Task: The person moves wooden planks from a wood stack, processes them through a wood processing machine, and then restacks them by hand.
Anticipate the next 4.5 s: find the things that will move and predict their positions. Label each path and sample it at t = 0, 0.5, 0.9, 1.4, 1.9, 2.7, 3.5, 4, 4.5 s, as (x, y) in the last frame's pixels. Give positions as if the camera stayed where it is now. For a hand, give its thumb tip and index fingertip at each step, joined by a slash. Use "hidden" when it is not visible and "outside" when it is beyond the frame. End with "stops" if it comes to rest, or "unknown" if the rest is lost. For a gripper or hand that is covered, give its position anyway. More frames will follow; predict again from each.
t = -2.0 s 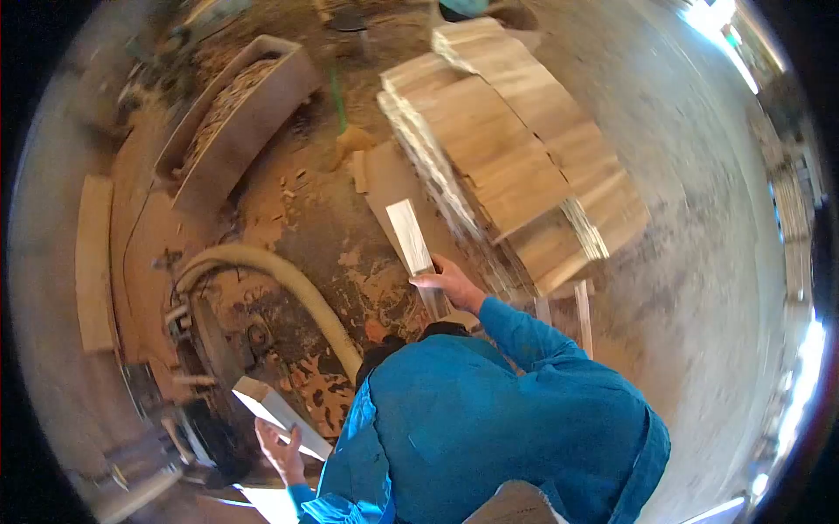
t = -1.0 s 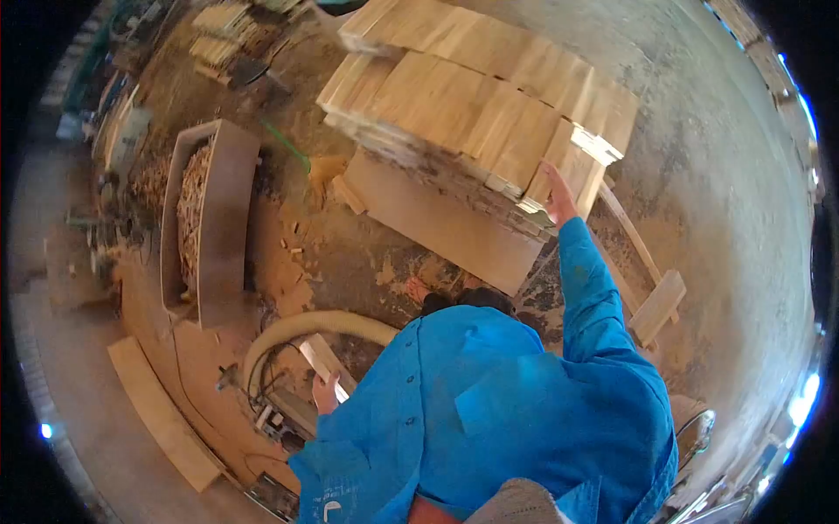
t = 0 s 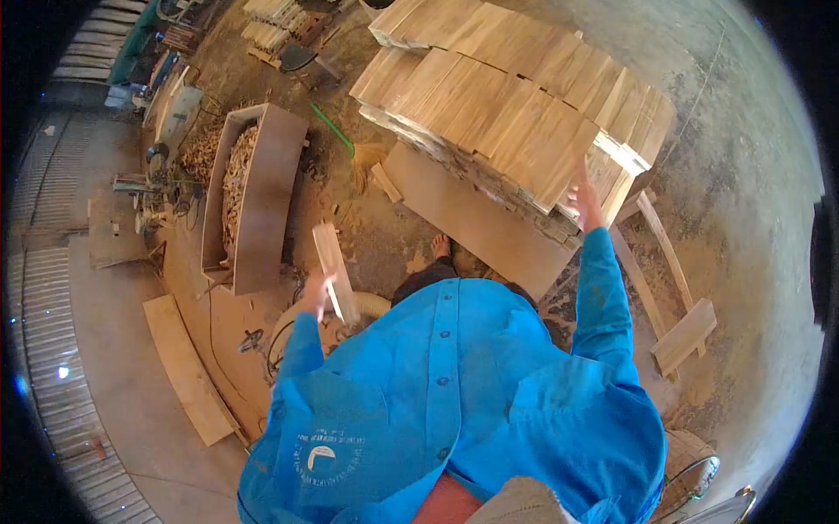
short bundle of wooden slats: (336, 272) (359, 107) (408, 83) (411, 84) (417, 86) (412, 82) (412, 82) (412, 82) hidden
left hand: (334, 271)/(330, 269) (348, 99)/(359, 107) (398, 69)/(411, 82) (404, 69)/(416, 81) (409, 65)/(419, 80) (431, 108)/(443, 92) (535, 308)/(546, 289) (534, 300)/(538, 279) (627, 302)/(628, 289)
right hand: (583, 167)/(578, 167) (575, 282)/(565, 286) (481, 338)/(498, 340) (466, 313)/(477, 312) (453, 312)/(457, 320) (525, 407)/(537, 427) (572, 426)/(591, 449) (573, 431)/(591, 451) (585, 436)/(593, 457)

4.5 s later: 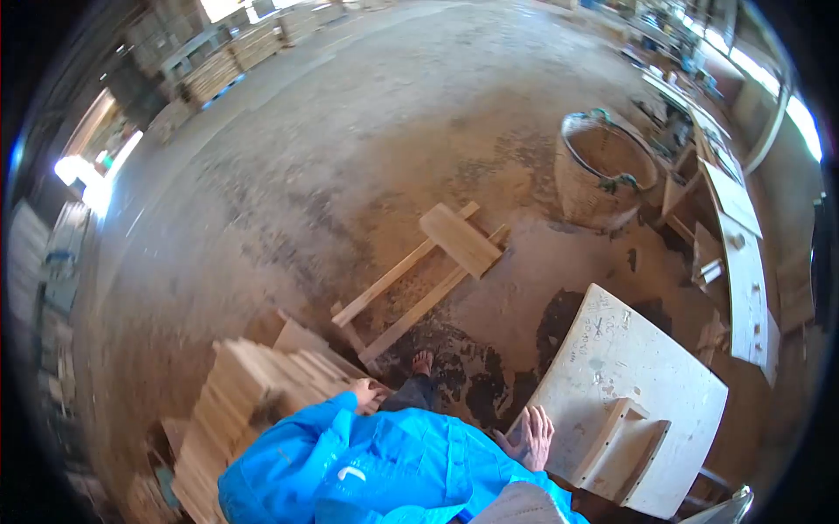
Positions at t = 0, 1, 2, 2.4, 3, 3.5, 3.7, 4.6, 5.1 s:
bundle of wooden planks: (460, 240) (460, 240) (458, 246) (457, 249) (492, 223) (567, 195) (604, 208) (686, 359) (712, 364)
left hand: (385, 388)/(378, 381) (421, 301)/(411, 292) (450, 235)/(450, 247) (450, 234)/(452, 241) (492, 201)/(496, 217) (566, 197)/(570, 212) (604, 197)/(608, 222) (649, 358)/(703, 325) (660, 343)/(709, 308)
right hand: (496, 436)/(529, 409) (577, 282)/(597, 277) (574, 280)/(592, 288) (569, 271)/(582, 280) (577, 276)/(598, 268) (546, 249)/(595, 237) (571, 258)/(625, 259) (690, 365)/(725, 321) (690, 351)/(728, 372)

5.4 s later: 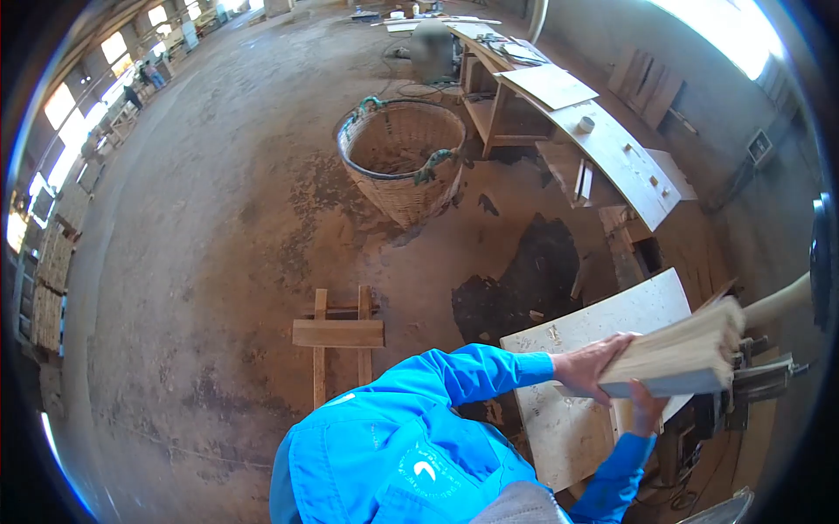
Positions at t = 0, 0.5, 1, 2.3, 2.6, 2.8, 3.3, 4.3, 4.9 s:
bundle of wooden planks: (658, 360) (662, 342) (698, 458) (652, 447) (655, 447) (655, 443) (649, 433) (666, 442) (671, 446)
pale sliding saw table with wooden guides: (603, 373) (603, 373) (603, 373) (603, 373) (603, 373) (603, 373) (603, 373) (603, 373) (617, 359)
left hand: (603, 406)/(636, 337) (594, 401)/(622, 339) (657, 448)/(694, 416) (650, 452)/(673, 425) (640, 451)/(673, 426) (642, 446)/(675, 422) (638, 446)/(673, 417) (651, 441)/(683, 418) (650, 439)/(685, 418)
right hand: (628, 382)/(659, 355) (614, 380)/(643, 353) (705, 504)/(719, 469) (665, 497)/(663, 484) (667, 501)/(662, 486) (673, 499)/(666, 486) (681, 487)/(670, 491) (688, 484)/(677, 485) (653, 487)/(688, 469)

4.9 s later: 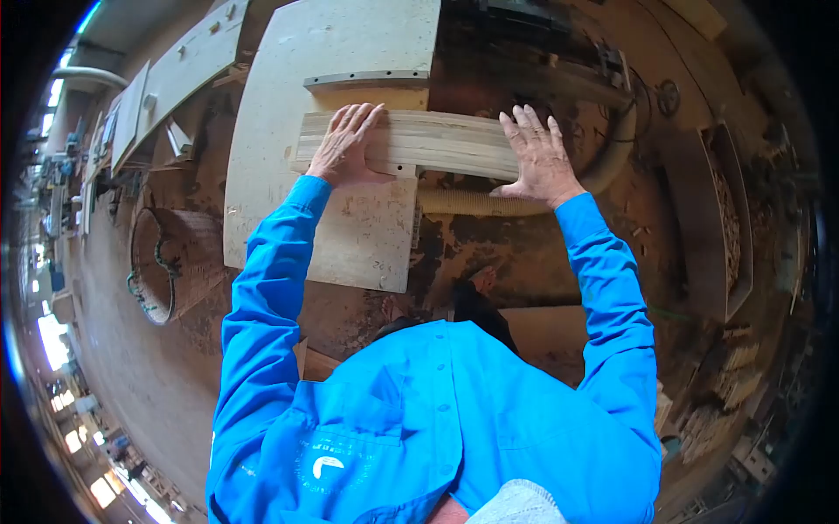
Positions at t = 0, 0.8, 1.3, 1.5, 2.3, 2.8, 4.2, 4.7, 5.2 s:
bundle of wooden planks: (419, 141) (412, 144) (396, 143) (354, 146) (361, 122) (349, 186) (368, 154) (367, 139) (350, 87)
short bundle of wooden slats: hidden hidden hidden (473, 156) (527, 352) (510, 369) (544, 316) (542, 320) (541, 324)
pale sliding saw table with wooden guides: (334, 144) (337, 136) (328, 137) (326, 135) (337, 107) (327, 162) (344, 163) (340, 156) (338, 145)
left hand: (385, 175)/(379, 104) (383, 175)/(377, 108) (384, 170)/(376, 112) (386, 169)/(376, 111) (369, 141)/(370, 90) (361, 206)/(356, 156) (360, 183)/(387, 118) (360, 168)/(376, 103) (339, 137)/(319, 67)
right hand: (497, 188)/(509, 114) (497, 182)/(502, 124) (493, 184)/(501, 125) (496, 192)/(503, 135) (510, 372)/(544, 355) (495, 385)/(526, 370) (533, 341)/(564, 326) unknown

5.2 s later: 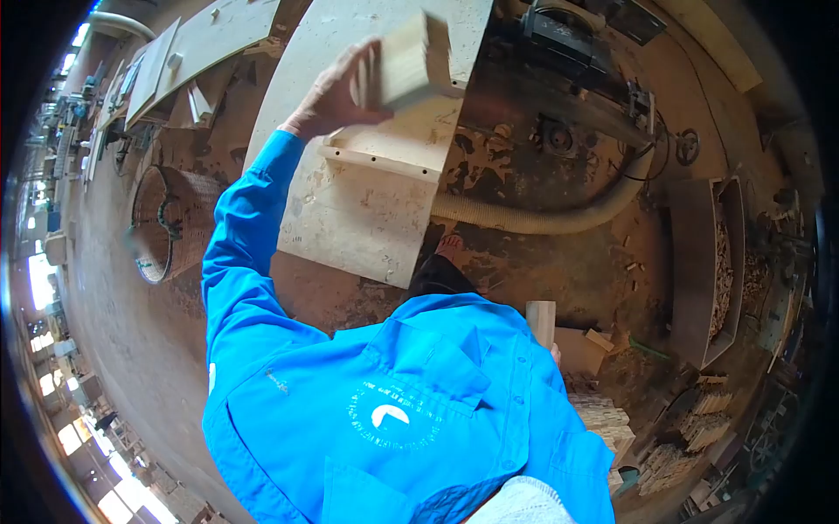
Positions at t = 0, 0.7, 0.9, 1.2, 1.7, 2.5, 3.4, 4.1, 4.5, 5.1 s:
bundle of wooden planks: (401, 65) (345, 93) (348, 99) (376, 75) (631, 167) (671, 319) (652, 350) (658, 377) (661, 397) (655, 390)
short bundle of wooden slats: (540, 325) (542, 331) (542, 336) (547, 334) (599, 386) (479, 477) (476, 469) (477, 478) (474, 479) (481, 477)
left hand: (382, 112)/(374, 41) (371, 125)/(350, 98) (361, 126)/(347, 104) (562, 159)/(564, 141) (628, 179)/(625, 161) (677, 321)/(669, 312) (656, 351)/(656, 340) (661, 381)/(656, 370) (664, 402)/(660, 392) (659, 394)/(654, 386)
right hand: (529, 347)/(554, 342) (525, 352)/(558, 345) (521, 355)/(553, 344) (524, 345)/(552, 346) (581, 382)/(585, 387) (484, 477)/(481, 465) (482, 472)/(469, 461) (483, 464)/(478, 451) (487, 453)/(483, 453) (476, 471)/(474, 481)

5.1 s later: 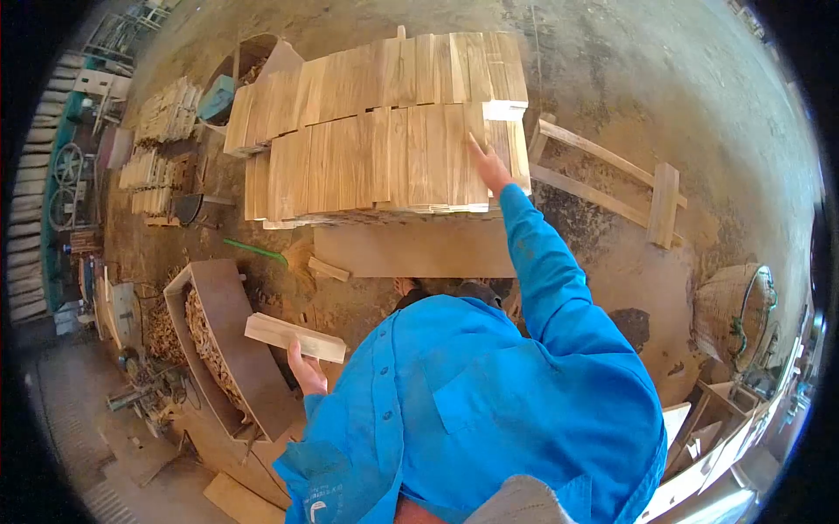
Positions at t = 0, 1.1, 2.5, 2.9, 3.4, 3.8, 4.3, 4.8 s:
bundle of wooden planks: (295, 338) (244, 197) (253, 186) (265, 216) hidden hidden hidden hidden
left hand: (291, 342)/(293, 332) (251, 192)/(269, 194) (255, 174)/(260, 170) (384, 258)/(389, 233) (453, 308)/(454, 290) (554, 295)/(549, 273) (599, 249)/(587, 231) (661, 226)/(654, 209)
right hand: (483, 157)/(479, 134) (510, 327)/(516, 299) (481, 330)/(509, 327) (610, 404)/(623, 412) (617, 412)/(627, 417) (618, 413)/(628, 416) (635, 401)/(644, 408) (707, 394)/(709, 405)

